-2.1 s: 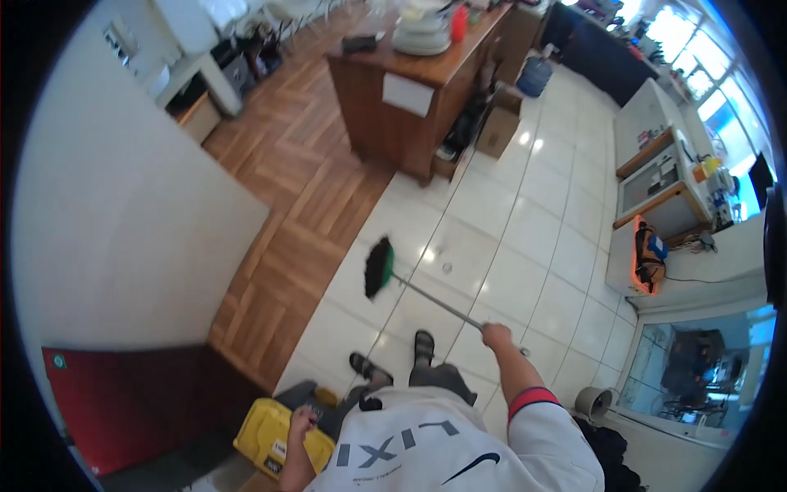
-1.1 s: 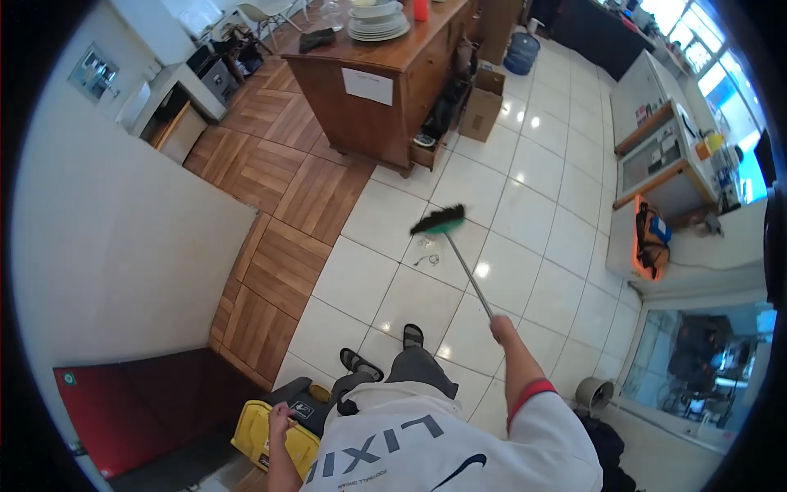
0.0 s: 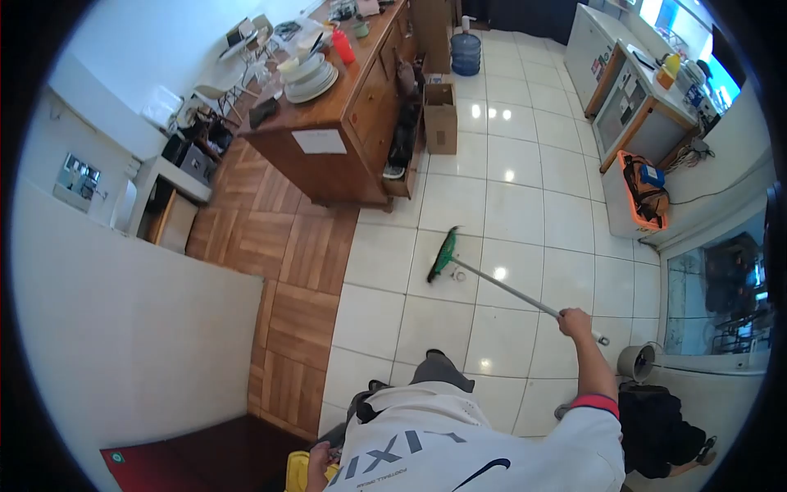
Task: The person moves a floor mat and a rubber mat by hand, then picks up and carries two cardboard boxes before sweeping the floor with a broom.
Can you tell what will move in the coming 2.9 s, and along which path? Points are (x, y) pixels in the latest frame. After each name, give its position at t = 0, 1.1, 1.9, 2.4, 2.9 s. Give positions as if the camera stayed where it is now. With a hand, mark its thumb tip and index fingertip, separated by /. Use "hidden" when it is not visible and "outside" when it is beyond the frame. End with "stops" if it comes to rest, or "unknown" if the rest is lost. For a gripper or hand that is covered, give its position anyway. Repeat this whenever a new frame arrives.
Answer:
green broom with metal handle: (507, 288) (448, 194) (539, 71) (554, 57) (536, 19)
left hand: (326, 442)/(329, 441) (320, 193)/(325, 194) (430, 106)/(429, 109) (476, 48)/(477, 50) (478, 43)/(479, 42)
right hand: (558, 319)/(560, 317) (450, 247)/(452, 250) (541, 96)/(541, 102) (559, 71)/(564, 78) (553, 27)/(555, 30)

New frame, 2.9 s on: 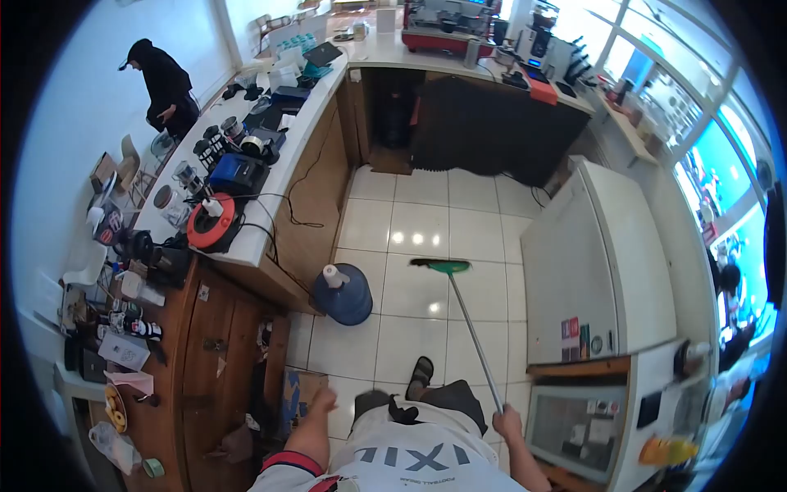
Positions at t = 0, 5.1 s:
green broom with metal handle: (475, 338) (416, 170)
left hand: (335, 396)/(336, 392) (379, 306)/(377, 311)
right hand: (498, 413)/(502, 410) (433, 192)/(438, 203)

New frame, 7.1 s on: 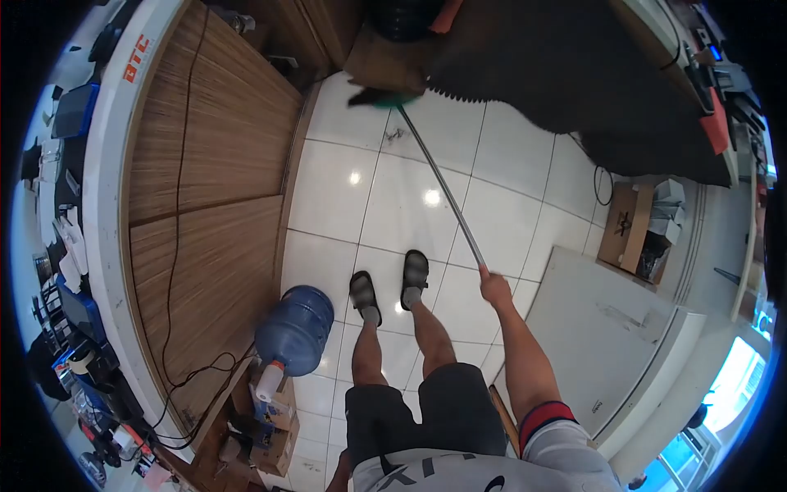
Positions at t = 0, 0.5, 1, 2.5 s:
green broom with metal handle: (441, 182) (448, 223) (457, 218) (425, 207)
left hand: (354, 446)/(361, 444) (339, 444)/(341, 440) (336, 441)/(339, 438) (327, 459)/(329, 454)
right hand: (482, 267)/(486, 281) (519, 341)/(527, 350) (535, 330)/(542, 342) (495, 282)/(504, 291)

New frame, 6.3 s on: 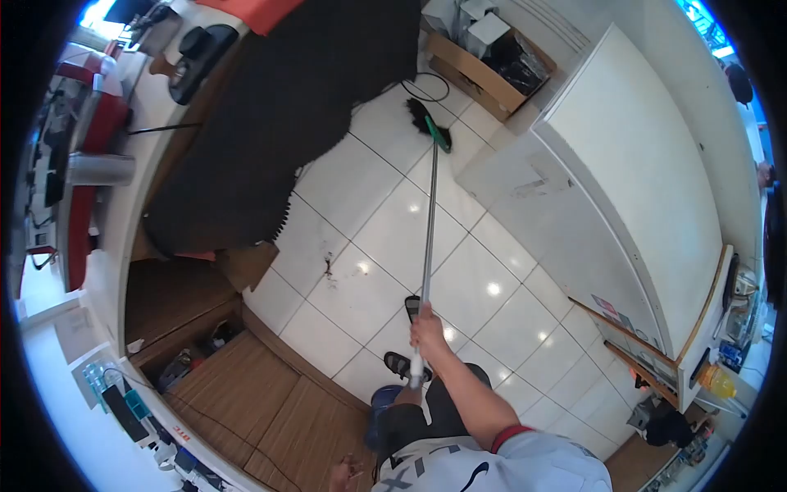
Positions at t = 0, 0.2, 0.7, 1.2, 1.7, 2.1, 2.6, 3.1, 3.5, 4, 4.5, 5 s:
green broom with metal handle: (429, 236) (450, 199) (438, 286) (447, 281) (339, 371) (335, 359) (302, 399) (413, 409) (321, 445) (389, 420) (379, 436) (471, 390)
right hand: (428, 297)/(416, 317) (443, 266)/(435, 285) (472, 367)/(476, 369) (486, 349)/(487, 343) (403, 412)/(403, 414) (390, 390)/(390, 398) (343, 428)/(342, 426) (434, 436)/(430, 440) (363, 470)/(360, 470) (427, 445)/(426, 447) (417, 467)/(415, 458) (477, 418)/(472, 424)

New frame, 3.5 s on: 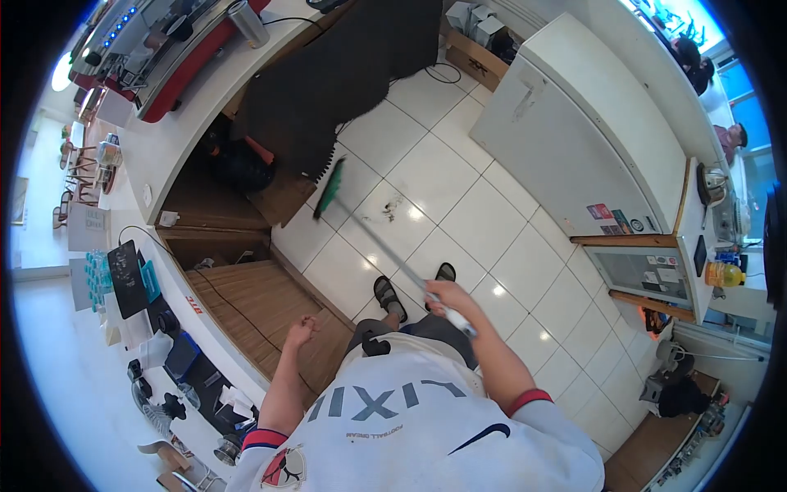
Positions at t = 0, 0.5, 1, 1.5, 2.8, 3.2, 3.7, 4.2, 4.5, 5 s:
green broom with metal handle: (387, 252) (446, 246) (447, 231) (511, 219) (527, 288) (536, 286) (551, 248) (546, 302) (408, 273) (505, 308)
left hand: (313, 318)/(313, 317) (322, 326)/(321, 325) (323, 314)/(325, 312) (321, 305)/(325, 303) (337, 306)/(339, 306) (345, 295)/(348, 295) (359, 280)/(359, 279) (344, 293)/(346, 294) (333, 290)/(335, 290) (321, 310)/(322, 313)
right hand: (428, 287)/(424, 292) (483, 277)/(482, 283) (484, 273)/(479, 270) (520, 255)/(517, 260) (546, 330)/(542, 327) (551, 334)/(545, 321) (557, 280)/(556, 287) (554, 352)/(547, 352) (440, 310)/(437, 311) (519, 346)/(518, 352)

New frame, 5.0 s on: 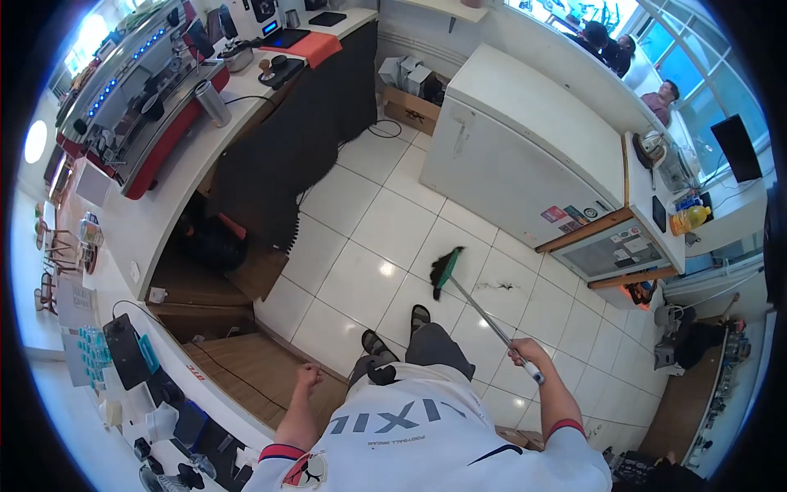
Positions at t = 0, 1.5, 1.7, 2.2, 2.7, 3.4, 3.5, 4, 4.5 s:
green broom with metal handle: (484, 316) (490, 260) (430, 263) (419, 231) (416, 247) (320, 293) (318, 322) (347, 356) (289, 291)
left hand: (318, 363)/(319, 365) (445, 149)/(446, 152) (445, 142)/(450, 148) (436, 110)/(436, 115) (450, 127)/(448, 134) (455, 134)/(452, 137) (451, 133)/(449, 135) (437, 122)/(433, 123) (441, 147)/(439, 149)
right hand: (508, 345)/(509, 351) (444, 306)/(439, 319) (369, 265)/(357, 277) (368, 210)/(362, 214) (353, 223)/(343, 228) (281, 273)/(279, 272) (289, 302)/(287, 300) (323, 341)/(321, 343) (245, 259)/(238, 261)

